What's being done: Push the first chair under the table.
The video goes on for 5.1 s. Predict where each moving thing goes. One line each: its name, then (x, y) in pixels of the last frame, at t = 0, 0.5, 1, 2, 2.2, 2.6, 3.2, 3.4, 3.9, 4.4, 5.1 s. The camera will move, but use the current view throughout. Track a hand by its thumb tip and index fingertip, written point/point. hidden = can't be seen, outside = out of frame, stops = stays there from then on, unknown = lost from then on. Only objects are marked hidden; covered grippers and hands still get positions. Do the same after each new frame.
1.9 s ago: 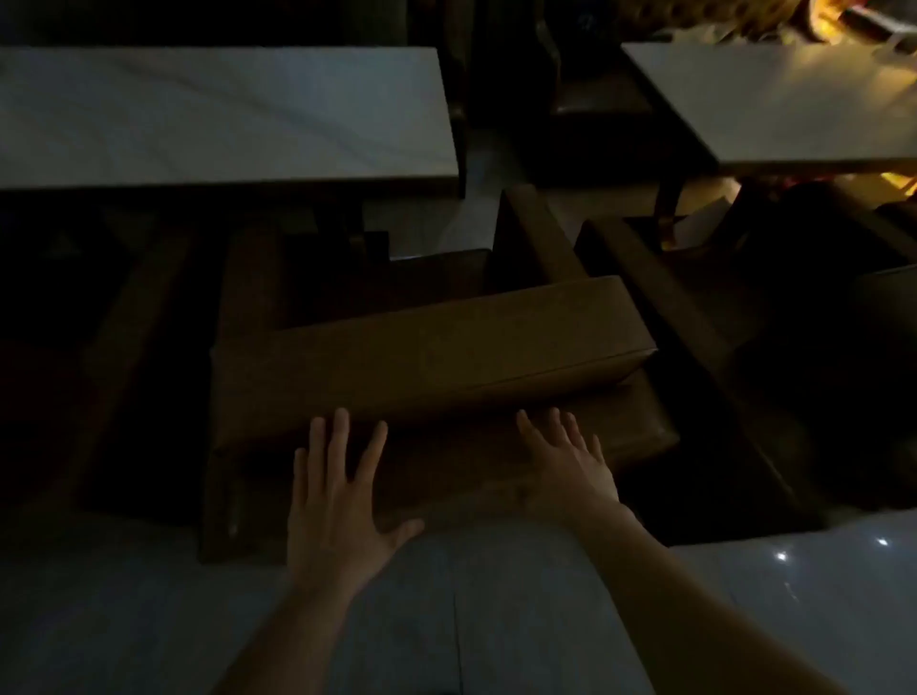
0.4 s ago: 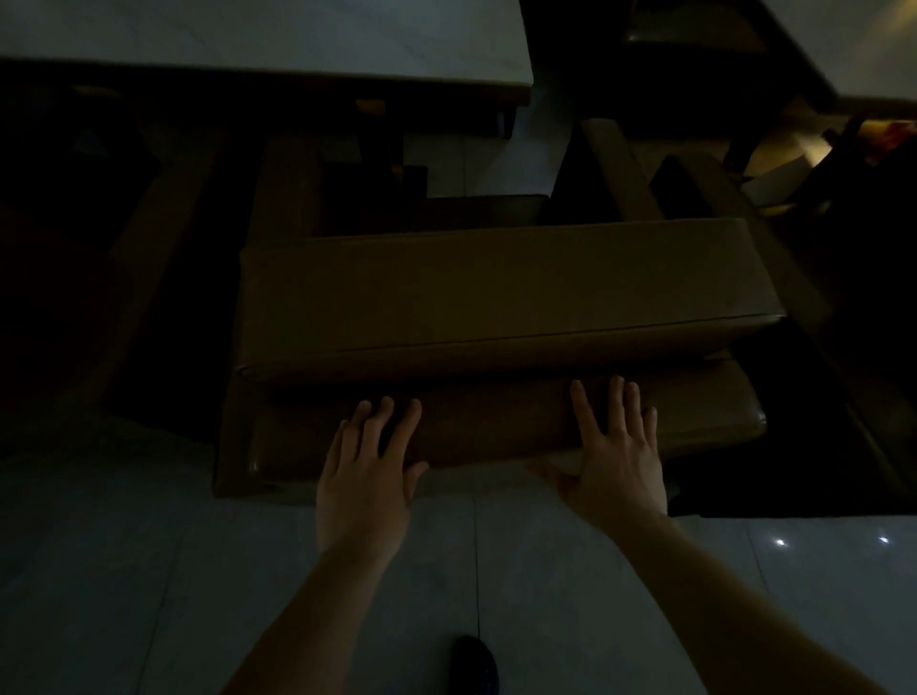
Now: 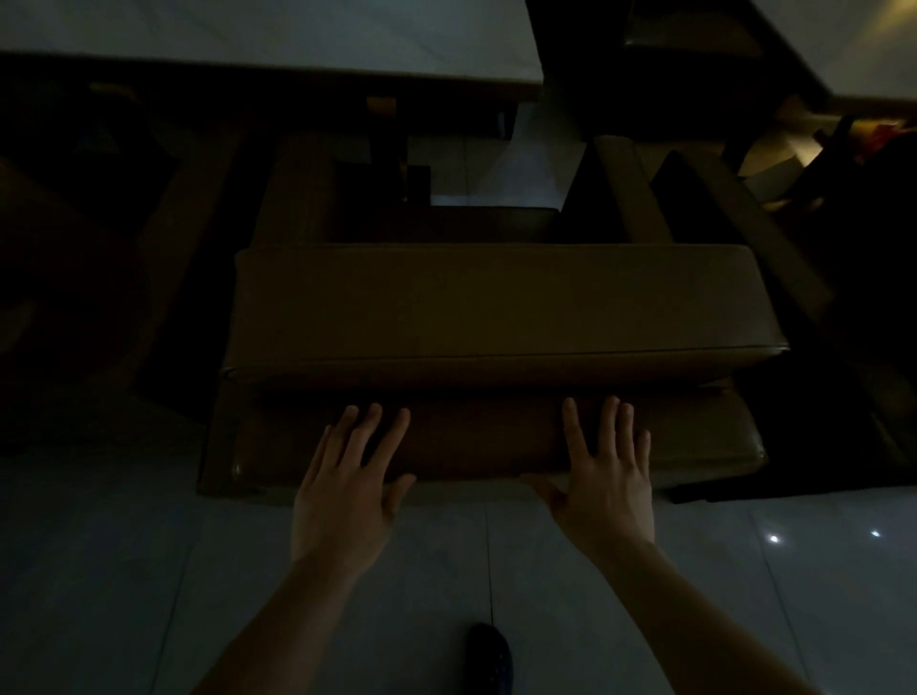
brown leather armchair: (494, 315) (503, 264) (510, 228) (506, 268) stops
brown leather armchair: (845, 308) (845, 308) (845, 308) (845, 308) (845, 308) (845, 308) (845, 308) (845, 308) (833, 306) (853, 291) (883, 335)
left hand: (409, 470)/(397, 412) (425, 406)/(417, 351) (443, 359)/(429, 305) outside outside outside outside outside outside outside outside
right hand: (524, 467)/(578, 399) (533, 396)/(579, 336) (537, 369)/(581, 295) outside outside outside outside outside outside outside outside

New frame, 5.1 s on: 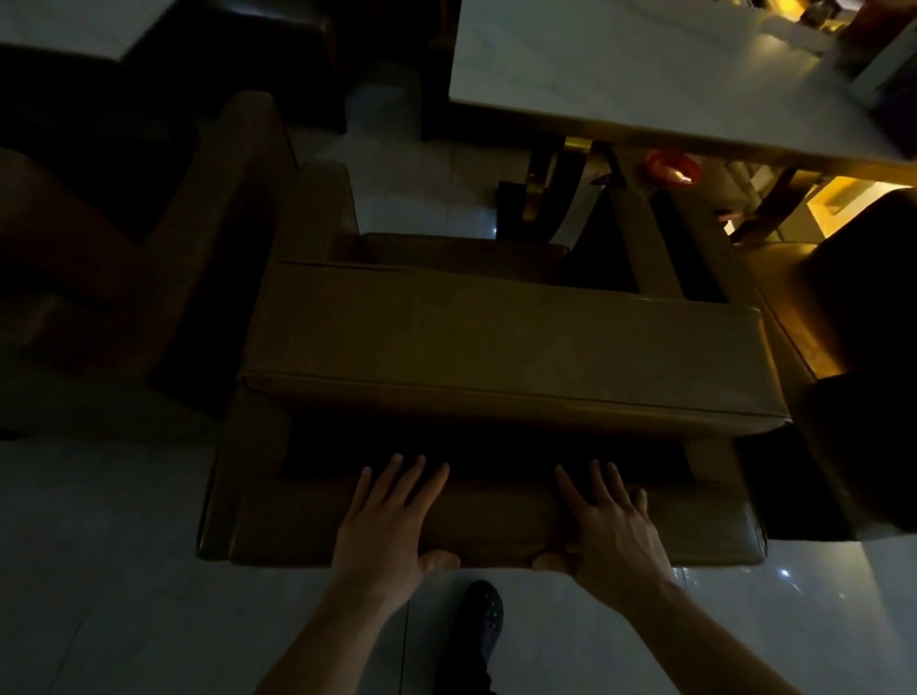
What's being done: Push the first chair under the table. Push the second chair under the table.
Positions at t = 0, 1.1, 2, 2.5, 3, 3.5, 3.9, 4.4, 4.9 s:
brown leather armchair: (509, 358) (501, 261) outside stops
brown leather armchair: (853, 351) (853, 351) (853, 351) (853, 351) (853, 351) (853, 351) (815, 394) (805, 366) (827, 394)
left hand: (463, 547)/(444, 453) (469, 395)/(451, 322) (835, 460)/(794, 337) outside outside outside outside outside outside
right hand: (529, 558)/(562, 458) (523, 397)/(553, 326) outside outside outside outside outside outside outside

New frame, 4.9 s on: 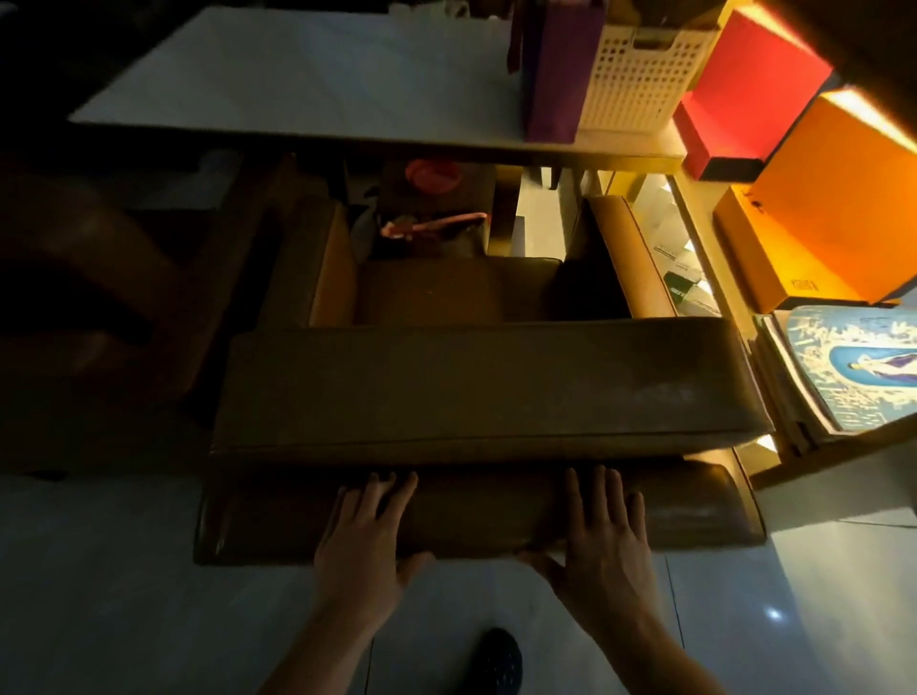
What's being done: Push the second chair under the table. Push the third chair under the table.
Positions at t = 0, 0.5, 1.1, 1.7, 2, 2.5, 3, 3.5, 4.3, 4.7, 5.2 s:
brown leather armchair: (487, 387) (482, 430) (485, 349) (482, 299) (485, 299) (486, 315) (486, 312) (488, 325) (528, 322) stops
left hand: (440, 560)/(414, 476) (388, 652)/(377, 548) (424, 472)/(411, 405) (421, 401)/(408, 342) (422, 407)/(407, 349) (417, 428)/(405, 367) (420, 416)/(407, 358) (422, 413)/(406, 350) (175, 428)/(192, 357) outside outside
right hand: (514, 548)/(574, 484) (485, 652)/(557, 572) (498, 479)/(554, 409) (489, 405)/(541, 347) (488, 411)/(540, 352) (488, 426)/(540, 371) (489, 425)/(540, 367) (489, 426)/(541, 364) (306, 454)/(351, 405) outside/(40, 361) outside

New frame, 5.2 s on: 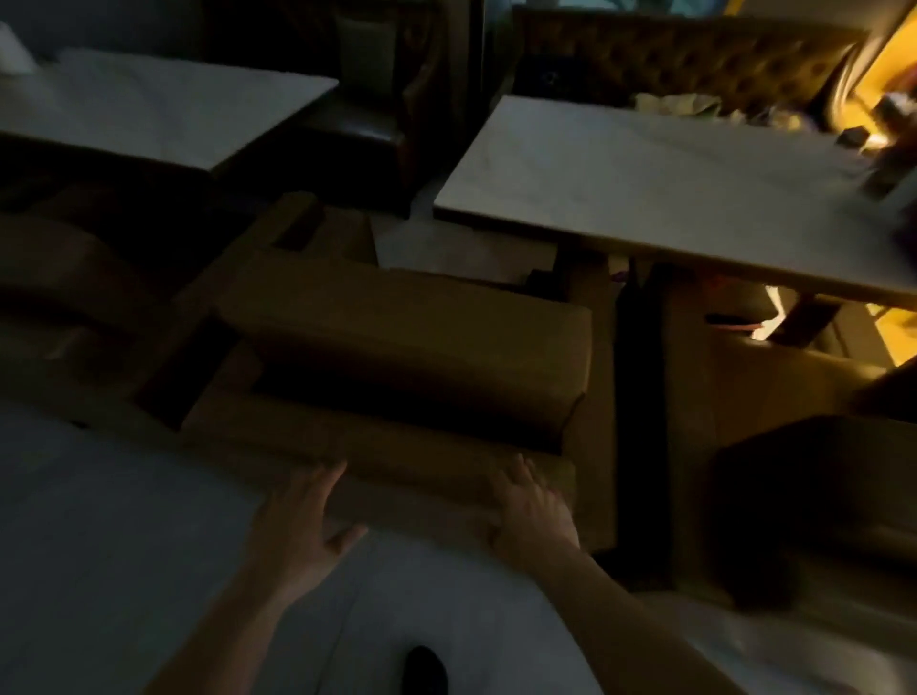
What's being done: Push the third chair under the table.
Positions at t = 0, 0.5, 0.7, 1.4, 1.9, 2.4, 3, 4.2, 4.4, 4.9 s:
brown leather armchair: (72, 287) (72, 287) (72, 287) (72, 287) (72, 287) (72, 287) (72, 287) (72, 287) outside outside
brown leather armchair: (401, 351) (417, 349) (429, 340) (433, 354) (432, 327) (437, 343) (492, 364) stops
left hand: (366, 529)/(337, 469) (337, 461)/(338, 396) (333, 461)/(337, 397) (313, 468)/(322, 404) (320, 445)/(320, 382) (315, 439)/(319, 381) (41, 357)/(71, 305) outside outside outside
right hand: (482, 522)/(490, 454) (433, 475)/(476, 418) (420, 483)/(472, 424) (395, 499)/(456, 437) (398, 472)/(455, 417) (396, 464)/(452, 417) (129, 375)/(194, 336) outside outside outside

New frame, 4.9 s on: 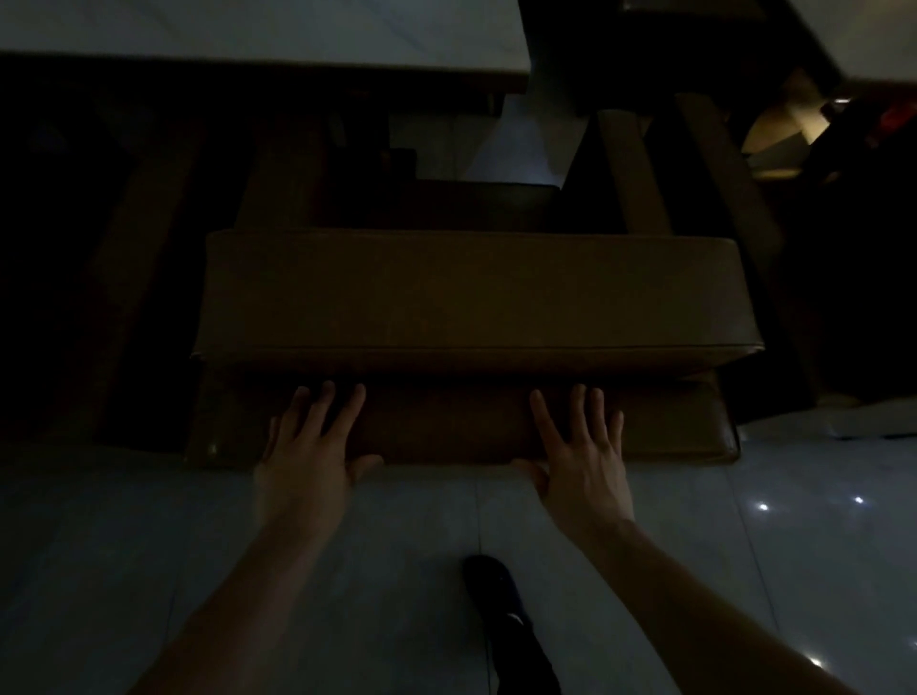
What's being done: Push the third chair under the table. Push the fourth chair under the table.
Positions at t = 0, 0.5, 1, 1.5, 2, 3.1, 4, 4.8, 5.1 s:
brown leather armchair: (473, 301) (473, 271) (494, 269) (507, 268) (476, 313) (473, 273) (471, 280) (421, 279) (421, 279)
left hand: (376, 458)/(354, 392) (385, 401)/(363, 339) (392, 396)/(356, 332) (372, 400)/(336, 342) (324, 448)/(291, 389) (328, 399)/(293, 348) (301, 407)/(284, 358) (386, 678)/(351, 417) outside/(622, 480)
right hand: (514, 450)/(541, 387) (513, 401)/(535, 341) (495, 397)/(537, 329) (475, 402)/(512, 346) (434, 449)/(479, 387) (433, 402)/(473, 347) (439, 410)/(474, 350) outside/(612, 451) outside

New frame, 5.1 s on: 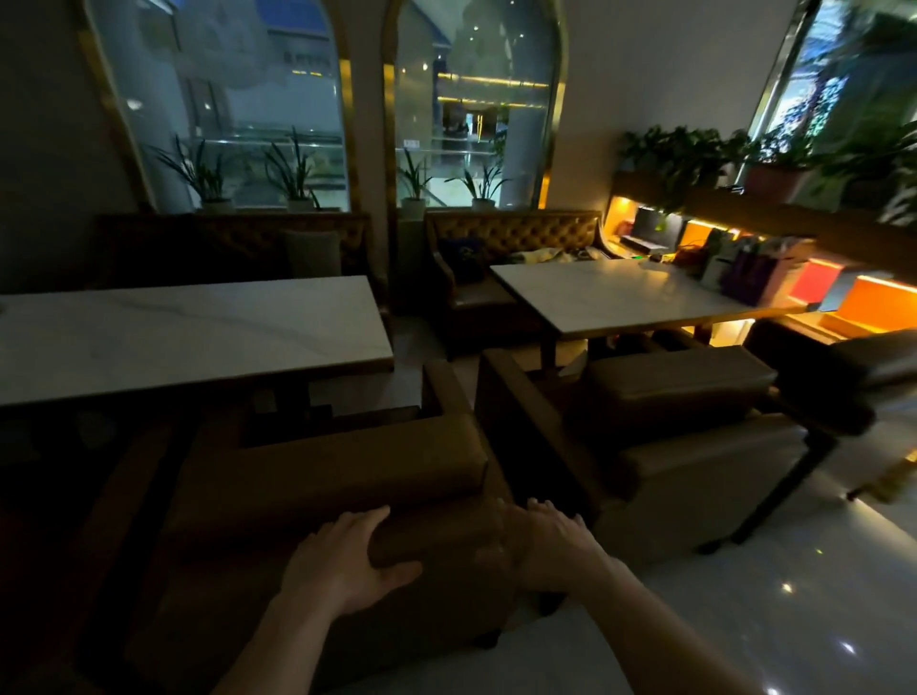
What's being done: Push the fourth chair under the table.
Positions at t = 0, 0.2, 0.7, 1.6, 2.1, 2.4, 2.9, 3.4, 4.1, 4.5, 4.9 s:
brown leather armchair: (659, 408) (659, 408) (659, 408) (659, 408) (656, 400) (665, 403) (677, 431) (654, 408) (647, 405) stops
left hand: (426, 564)/(391, 507) (525, 578)/(476, 518) (684, 545)/(630, 498) (708, 445)/(672, 417) (699, 459)/(669, 428) (707, 474)/(676, 441) (711, 505)/(684, 465) (674, 480)/(650, 444) stops
right hand: (478, 554)/(494, 498) (591, 557)/(600, 502) (736, 536)/(734, 493) (748, 443)/(739, 413) (736, 452)/(716, 417) (745, 465)/(723, 430) (758, 498)/(730, 458) (722, 467)/(698, 432) stops

